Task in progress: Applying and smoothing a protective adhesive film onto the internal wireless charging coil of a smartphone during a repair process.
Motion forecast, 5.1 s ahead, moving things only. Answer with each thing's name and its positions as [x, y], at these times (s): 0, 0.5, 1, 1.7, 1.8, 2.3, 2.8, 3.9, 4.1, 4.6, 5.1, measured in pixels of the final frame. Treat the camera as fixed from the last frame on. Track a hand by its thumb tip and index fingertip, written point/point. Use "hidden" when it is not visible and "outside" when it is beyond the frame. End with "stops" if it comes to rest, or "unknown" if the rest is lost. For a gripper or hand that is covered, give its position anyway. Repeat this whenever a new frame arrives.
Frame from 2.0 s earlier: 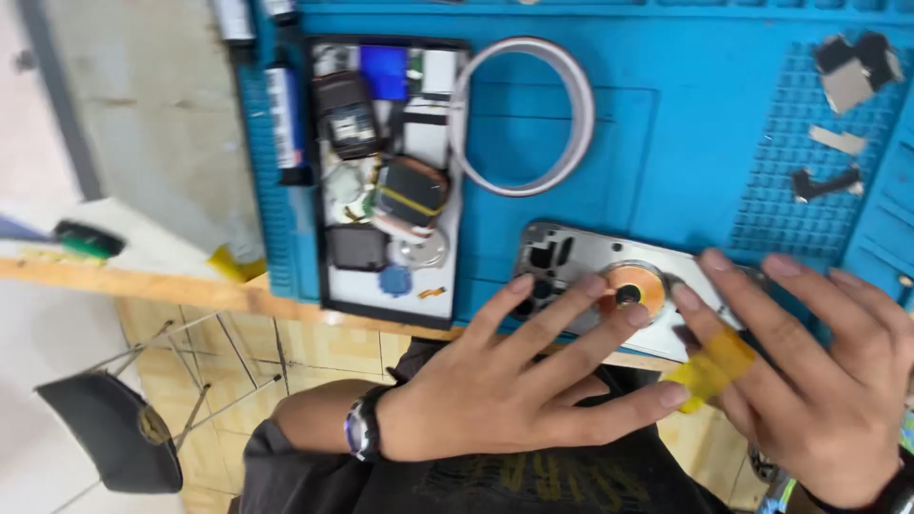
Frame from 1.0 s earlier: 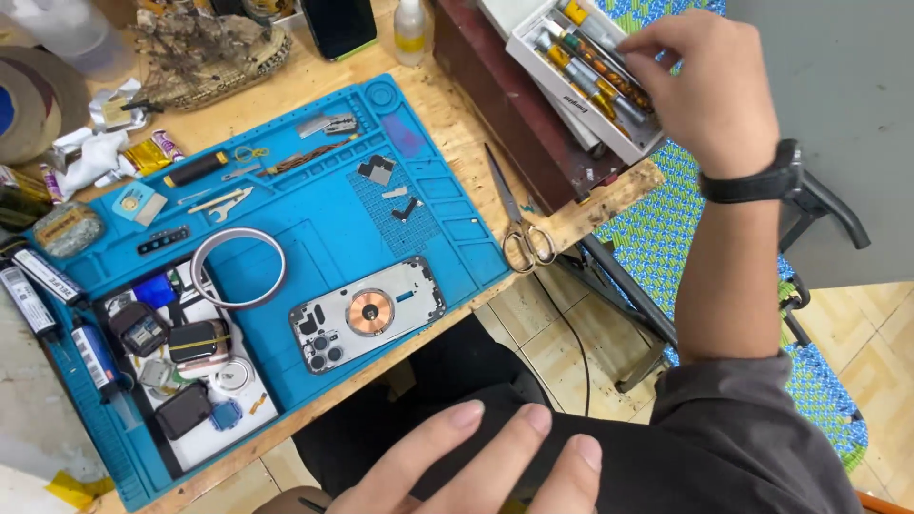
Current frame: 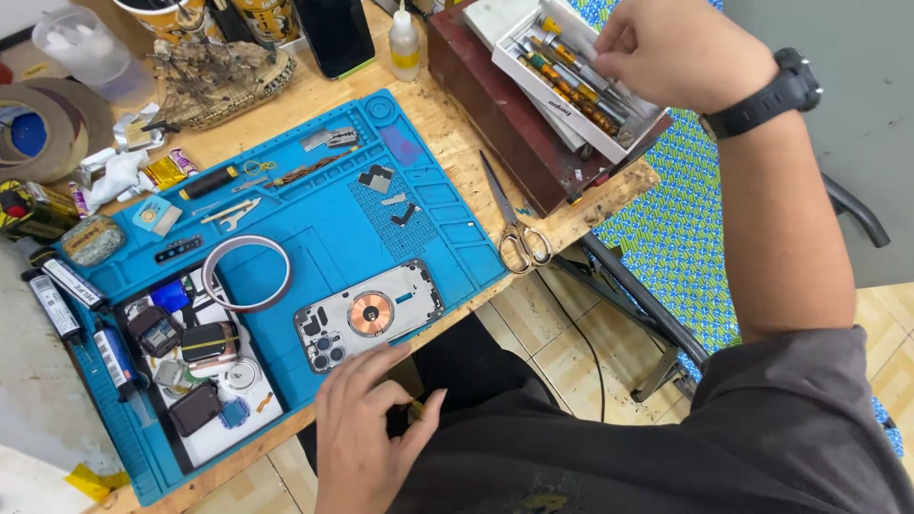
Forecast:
metal tweezers: [588, 71] [512, 250] [414, 257] [423, 263] [422, 265] [420, 266] [416, 262] [411, 256] [413, 256] [415, 254] [430, 267]
strip of yellow adhesive film: [417, 413] [362, 367] [343, 334] [351, 322] [350, 322] [352, 323] [354, 323] [347, 319] [343, 319] [345, 333] [350, 339]
left hand: [443, 398]/[406, 400] [388, 350]/[352, 378] [366, 315]/[340, 342] [364, 314]/[335, 323] [367, 313]/[333, 322] [369, 311]/[334, 326] [370, 311]/[338, 333] [369, 312]/[332, 326] [370, 312]/[335, 325] [371, 319]/[333, 347] [382, 330]/[340, 347]
right hand: [604, 60]/[608, 57] [505, 247]/[500, 261] [390, 277]/[400, 274] [400, 280]/[406, 277] [400, 282]/[404, 279] [397, 284]/[397, 284] [395, 282]/[395, 279] [391, 278]/[393, 277] [391, 277]/[393, 277] [395, 274]/[396, 273] [397, 285]/[409, 295]

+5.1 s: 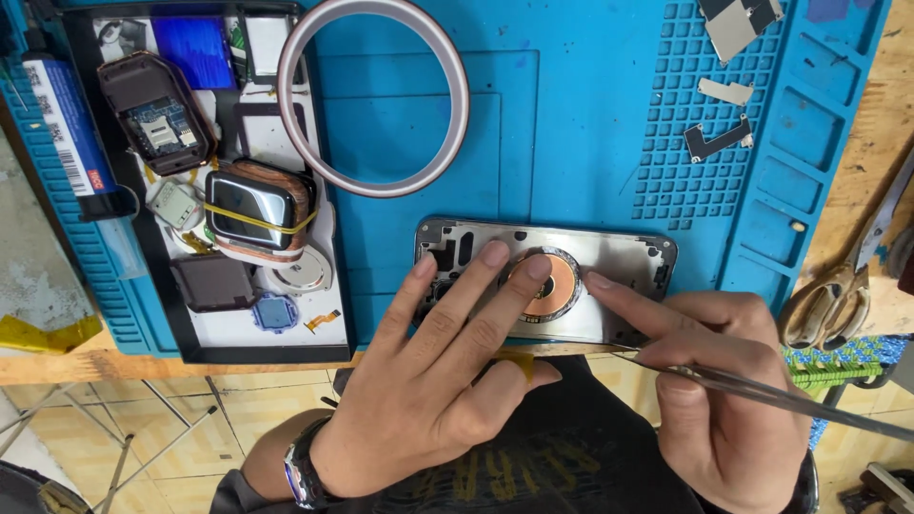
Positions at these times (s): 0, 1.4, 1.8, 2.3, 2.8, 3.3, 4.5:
metal tweezers: [771, 397] [606, 418] [586, 418] [580, 422] [583, 419] [589, 405] [603, 403]
strip of yellow adhesive film: [514, 363] [519, 377] [507, 390] [492, 406] [492, 403] [500, 400] [501, 422]
left hand: [572, 378]/[500, 383] [563, 385]/[486, 392] [553, 391]/[483, 396] [541, 403]/[490, 426] [542, 404]/[478, 427] [551, 405]/[493, 418] [545, 417]/[462, 429]
right hand: [670, 364]/[654, 359] [588, 423]/[617, 397] [588, 413]/[607, 399] [588, 413]/[596, 396] [587, 413]/[592, 391] [595, 394]/[601, 374] [616, 413]/[635, 391]

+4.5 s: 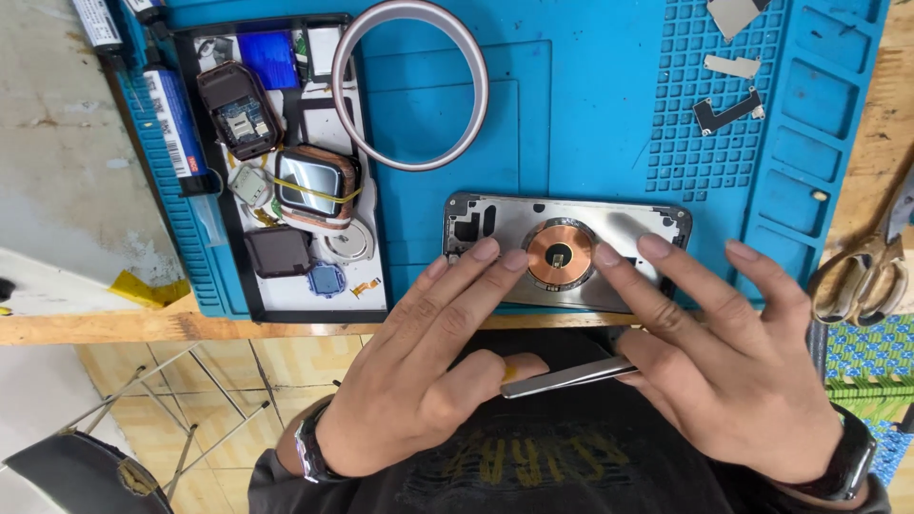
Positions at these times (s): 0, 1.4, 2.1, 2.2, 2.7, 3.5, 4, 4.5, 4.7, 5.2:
metal tweezers: [611, 367] [580, 53] stops
strip of yellow adhesive film: [508, 371] [530, 513] [564, 440] [565, 435] [540, 330] [513, 259] stops
left hand: [550, 370]/[473, 375] [522, 506]/outside [548, 465]/[544, 493] [549, 459]/[541, 478] [527, 363]/[534, 351] [506, 303]/[518, 304] [512, 294]/[518, 301] [510, 297]/[518, 301] stops
right hand: [616, 367]/[638, 351] [539, 479]/[537, 456] [580, 416]/[586, 393] [581, 411]/[585, 387] [555, 304]/[561, 281] [526, 242]/[542, 233] [524, 233]/[540, 231] [520, 229]/[533, 227] stops

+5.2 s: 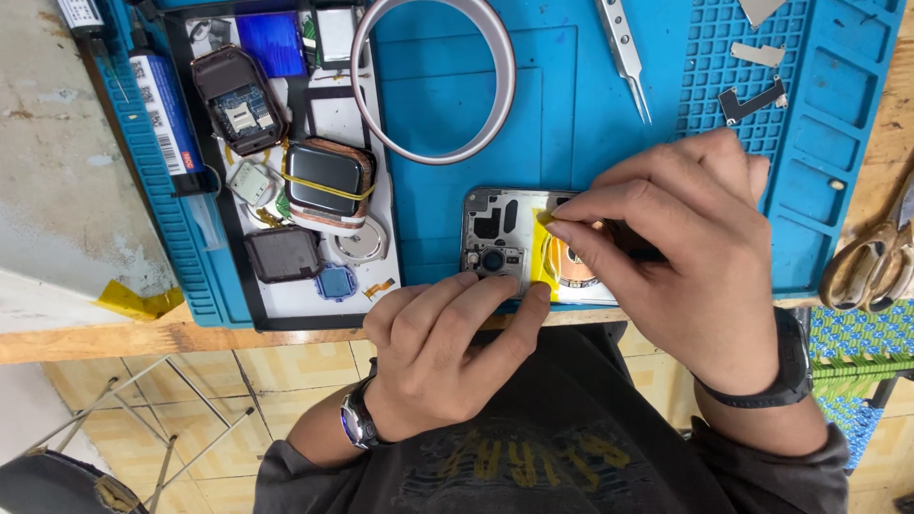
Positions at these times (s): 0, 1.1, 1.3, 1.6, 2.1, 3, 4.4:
roll of amber tape: [433, 76] [433, 76] [433, 76] [433, 76] [433, 76] [510, 508] [528, 360]
strip of yellow adhesive film: [543, 254] [545, 255] [544, 250] [542, 250] [544, 282] stops
left hand: [532, 297]/[545, 298] [536, 345]/[543, 321] [537, 344]/[538, 324] [533, 353]/[539, 331] [520, 372]/[521, 367] outside [515, 398]/[528, 397]
right hand: [547, 217]/[560, 216] [565, 322]/[546, 236] [541, 345]/[526, 239] [546, 390]/[528, 285] [469, 229]/[440, 180] outside [550, 368]/[547, 375]

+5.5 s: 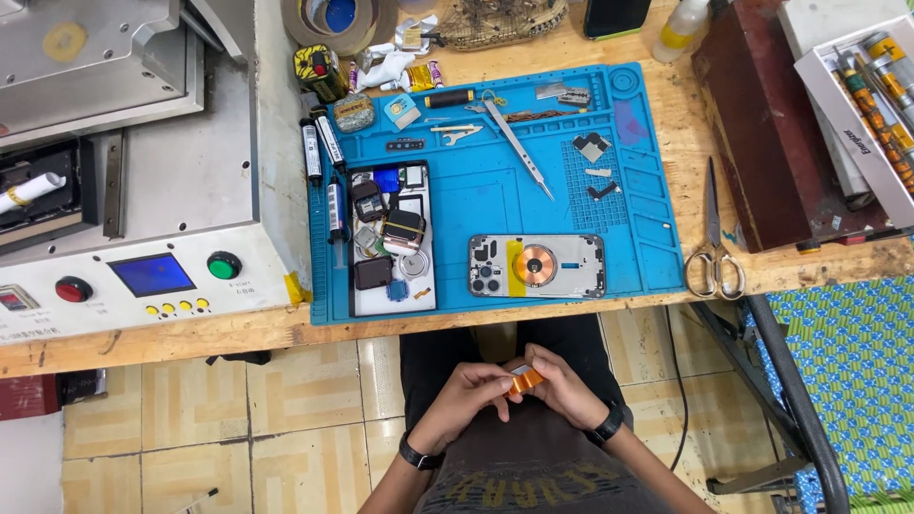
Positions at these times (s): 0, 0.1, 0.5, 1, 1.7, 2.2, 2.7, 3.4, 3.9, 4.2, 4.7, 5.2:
roll of amber tape: [524, 377] [524, 380] [522, 360] [534, 364] [512, 365] [518, 367] [503, 359] [494, 400] [477, 425] [488, 424] [494, 419] [497, 421]
scissors with brass handles: [713, 244] [713, 244] [713, 244] [713, 244] [713, 244] [713, 244] [713, 244] [710, 240] [650, 375] [619, 446] [553, 417] [555, 422]
strip of yellow adhesive film: hidden hidden hidden hidden hidden hidden hidden [492, 363] [478, 384] [494, 383] [503, 380] [510, 381]
left hand: [511, 381]/[522, 389] [513, 382]/[513, 393] [506, 366]/[495, 354] [503, 361]/[503, 365] [488, 348]/[492, 348] [492, 348]/[495, 353] [482, 326]/[486, 338] [489, 345]/[490, 349] [479, 360]/[478, 369] [496, 361]/[498, 365] [508, 362]/[510, 360] [516, 360]/[520, 365]
right hand: [532, 358]/[537, 377] [531, 362]/[538, 378] [527, 377]/[533, 388] [524, 383]/[542, 387] [510, 393]/[516, 390] [517, 394]/[531, 392] [496, 382]/[494, 387] [693, 276]/[692, 276] [750, 325]/[755, 348] [632, 480]/[609, 447] [563, 434]/[555, 423] [558, 435]/[558, 444]

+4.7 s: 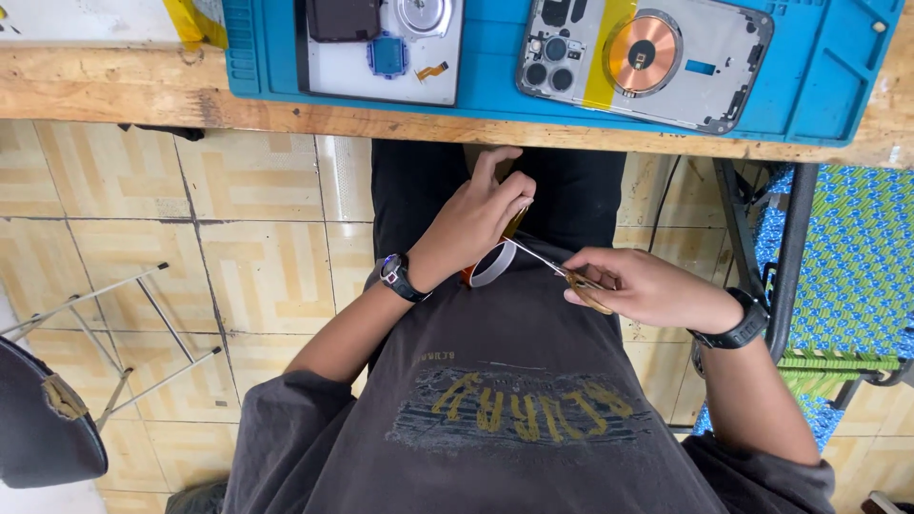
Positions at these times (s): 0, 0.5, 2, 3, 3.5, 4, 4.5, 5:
roll of amber tape: [488, 263] [493, 266] [436, 200] stops
scissors with brass handles: [560, 271] [563, 277] outside stops
strip of yellow adhesive film: [514, 221] [522, 224] [582, 221] [691, 131] [721, 129] [718, 106] [712, 118] [709, 122]
left hand: [526, 199]/[529, 197] [538, 199]/[540, 206] [552, 261]/[558, 249] [621, 243]/[634, 145] [618, 166]/[648, 215] [677, 166]/[705, 177] [663, 154]/[673, 153] [658, 147]/[679, 152]
right hand: [573, 296]/[562, 279] [566, 296]/[559, 301] [686, 259]/[593, 139] [767, 98]/[758, 83] [751, 125]/[734, 80] [756, 105]/[737, 64] [764, 106]/[729, 79] [762, 96]/[724, 72]

